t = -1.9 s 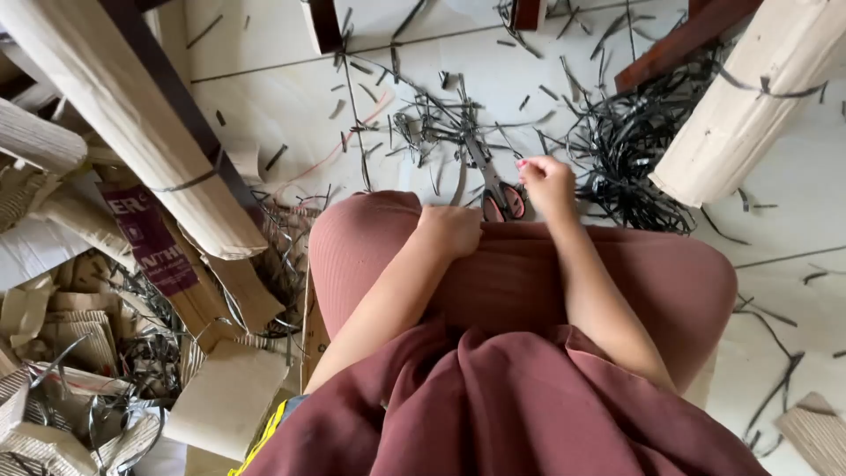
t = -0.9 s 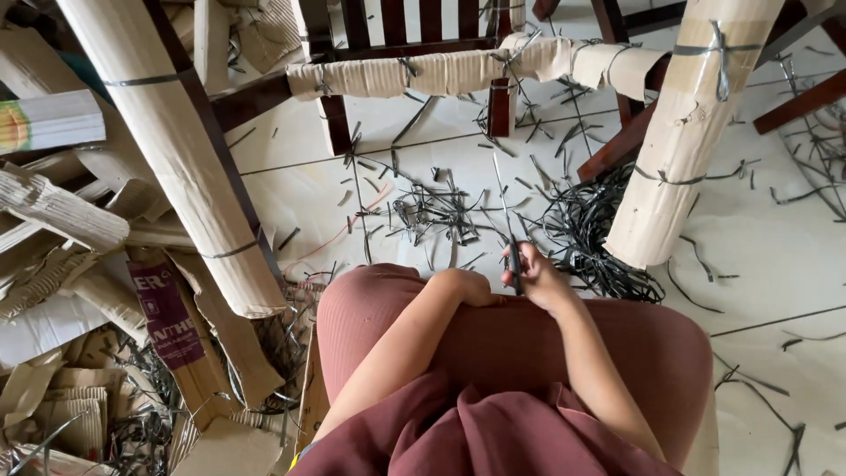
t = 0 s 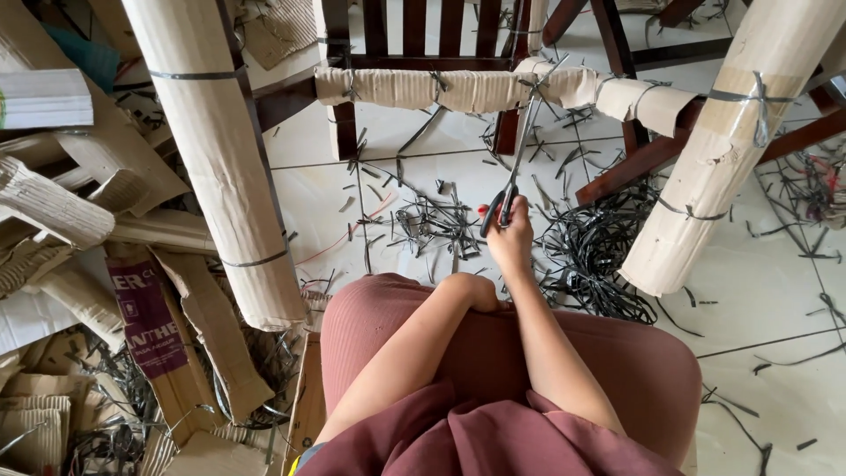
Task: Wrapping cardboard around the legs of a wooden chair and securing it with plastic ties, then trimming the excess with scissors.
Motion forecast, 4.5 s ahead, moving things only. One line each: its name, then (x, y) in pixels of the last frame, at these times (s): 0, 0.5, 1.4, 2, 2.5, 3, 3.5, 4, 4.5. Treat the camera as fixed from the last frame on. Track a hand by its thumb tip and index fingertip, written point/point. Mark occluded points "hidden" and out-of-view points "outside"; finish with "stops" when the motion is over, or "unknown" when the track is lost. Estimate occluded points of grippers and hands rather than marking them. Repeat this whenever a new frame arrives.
black and red scissors: (512, 182) (536, 148) (541, 141) (547, 182) (520, 255) (513, 244) (472, 288) stops
left hand: (502, 313)/(487, 306) (511, 306)/(486, 303) (510, 306)/(490, 302) (506, 303)/(487, 300) (501, 337)/(489, 328) (506, 335)/(495, 331) (505, 338)/(500, 327) (511, 325)/(498, 326) (512, 328)/(496, 326)
right hand: (471, 205)/(495, 210) (514, 182)/(546, 188) (507, 177)/(550, 184) (511, 205)/(539, 221) (516, 273)/(528, 288) (511, 280)/(520, 273) (498, 260)/(497, 257) (500, 240)/(504, 237) (508, 243)/(510, 235)

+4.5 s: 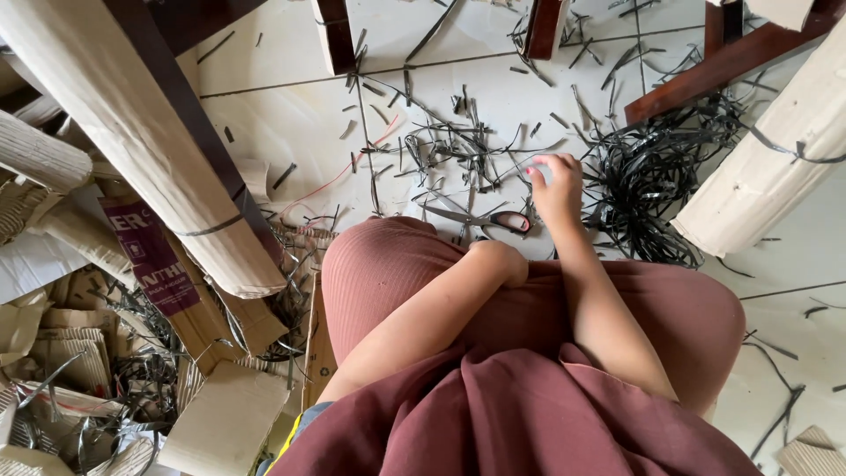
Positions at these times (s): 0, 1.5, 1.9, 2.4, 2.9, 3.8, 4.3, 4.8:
dark wooden chair wrapped in cardboard: (132, 145) (132, 145) (132, 145) outside outside outside (428, 27) outside
left hand: (529, 271)/(512, 265) (568, 222)/(584, 206) (446, 288)/(471, 291) (159, 98)/(42, 43) (230, 229)/(124, 207) (260, 285)/(199, 286) (247, 247)/(190, 252) (268, 185)/(218, 185)
right hand: (532, 170)/(535, 161) (550, 212)/(550, 203) (718, 263)/(744, 252) (732, 114)/(810, 97) (692, 206)/(750, 194) (628, 290)/(706, 290) (567, 266)/(631, 268) (587, 154)/(677, 132)

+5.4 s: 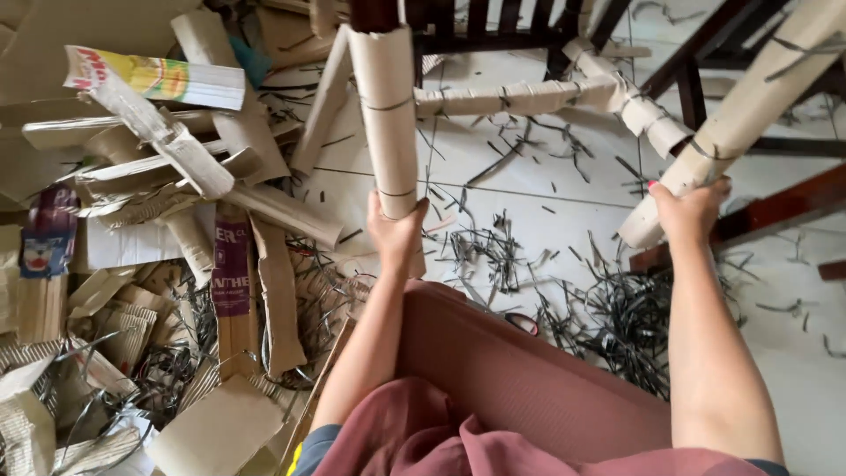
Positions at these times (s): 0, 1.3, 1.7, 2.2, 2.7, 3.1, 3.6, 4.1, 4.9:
dark wooden chair wrapped in cardboard: (555, 86) (560, 68) (578, 68) (580, 64) (575, 48) (604, 83) (569, 70) (569, 95) (530, 64)
left hand: (425, 203)/(400, 194) (409, 203)/(393, 183) (422, 208)/(405, 192) (434, 214)/(407, 192) (441, 256)/(424, 222) (382, 161)/(377, 146) (392, 45)/(365, 13) (373, 75)/(345, 54) (368, 164)/(332, 149)
right hand: (656, 185)/(712, 178) (599, 177)/(645, 166) (602, 169)/(651, 160) (508, 221)/(526, 217) (413, 227)/(440, 209) (470, 280)/(486, 260) (456, 282)/(463, 270) (475, 303)/(487, 291) (576, 246)/(601, 255)

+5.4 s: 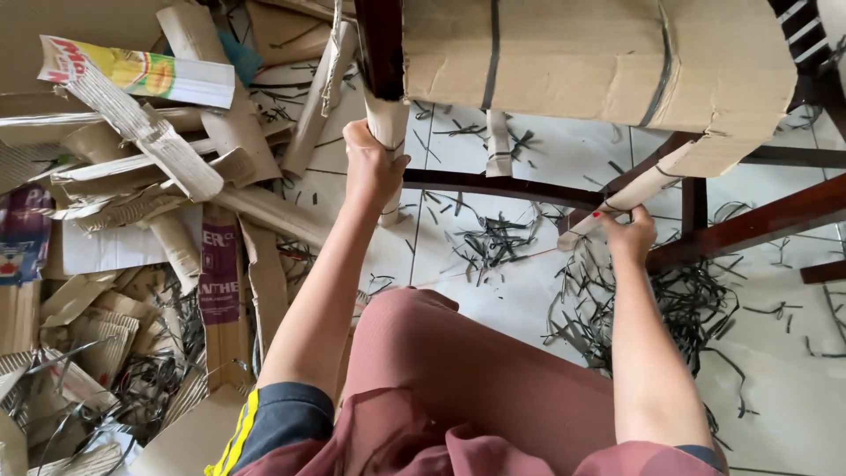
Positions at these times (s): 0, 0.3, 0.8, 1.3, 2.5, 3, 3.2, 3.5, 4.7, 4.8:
dark wooden chair wrapped in cardboard: (568, 79) (574, 80) (558, 105) (566, 128) stops
long torn corrugated cardboard strip: (143, 132) (143, 132) (143, 132) (143, 132) (316, 245) (280, 258) (297, 255) stops
curled creased cardboard sleeve: (99, 165) (99, 165) (99, 165) (99, 165) (99, 165) (99, 165) (99, 165) (152, 172) (486, 238) (491, 234)
left hand: (404, 159)/(370, 127) (405, 156)/(370, 125) (403, 158)/(367, 126) (280, 218)/(253, 199) (254, 332)/(249, 329) (204, 311)/(205, 291) (215, 233)/(208, 214) (210, 160)/(197, 160) (541, 281)/(515, 283) (541, 277)/(513, 282)
right hand: (595, 215)/(619, 208) (588, 213)/(614, 201) (585, 242)/(610, 231) (550, 305)/(550, 298) (514, 329)/(515, 319) (513, 327)/(512, 320) (517, 328)/(516, 323) (522, 331)/(521, 325) (585, 321)/(562, 300) (574, 317)/(566, 304)

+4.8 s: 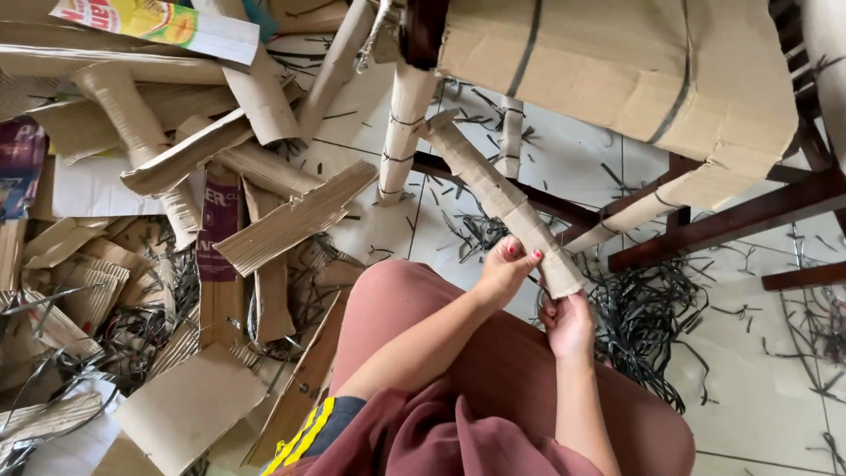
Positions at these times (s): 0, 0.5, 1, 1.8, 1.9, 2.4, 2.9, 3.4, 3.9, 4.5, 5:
curled creased cardboard sleeve: (502, 201) (519, 204) (523, 203) (512, 185) (510, 186) (504, 182) stops
black plastic tie strip: hidden hidden hidden hidden hidden hidden hidden (572, 241) (564, 203) (575, 221) (572, 206)
left hand: (543, 249)/(515, 253) (551, 247)/(525, 252) (471, 188)/(459, 198) (466, 187)/(459, 206) (466, 187)/(458, 204) (471, 190)/(457, 197) (486, 194)/(469, 195) (565, 235)/(564, 245) (554, 224)/(558, 221) (576, 235)/(577, 236) (568, 222)/(569, 223)
right hand: (569, 289)/(562, 278) (572, 270)/(567, 277) (590, 241)/(592, 241) (488, 296)/(492, 288) (500, 273)/(507, 266) (559, 215)/(561, 188) (563, 220)/(577, 188) (584, 240)/(577, 238) (584, 238)/(587, 235) (578, 195)/(583, 194) (573, 211)/(576, 193)

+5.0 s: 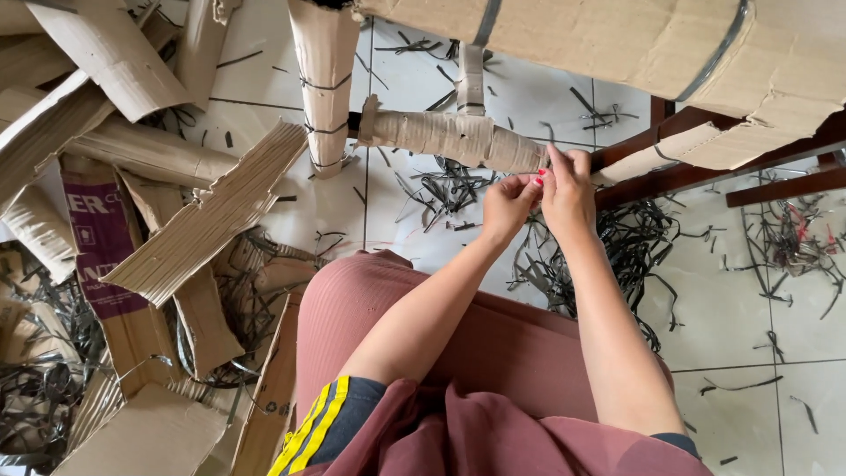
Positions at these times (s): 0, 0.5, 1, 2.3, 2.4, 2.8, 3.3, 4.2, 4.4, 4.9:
black plastic tie strip: (545, 161) (542, 173) (543, 174) (547, 170) (548, 169) (551, 169) (557, 178) (554, 168) (550, 167) (547, 158)
left hand: (541, 179)/(541, 179) (543, 198)/(542, 194) (545, 201)/(513, 181) (538, 195)/(542, 192) (541, 194)/(544, 188) (543, 179)/(551, 178) (551, 175)/(555, 167) (557, 177)/(558, 171) (557, 176)/(562, 171) (547, 177)/(546, 148)
right hand: (547, 169)/(550, 147) (541, 175)/(548, 156) (540, 175)/(550, 167) (554, 184)/(551, 171) (554, 184)/(549, 172) (561, 180)/(552, 171) (563, 187)/(558, 188) (561, 175)/(553, 177) (570, 180)/(559, 190) (561, 165)/(560, 166)

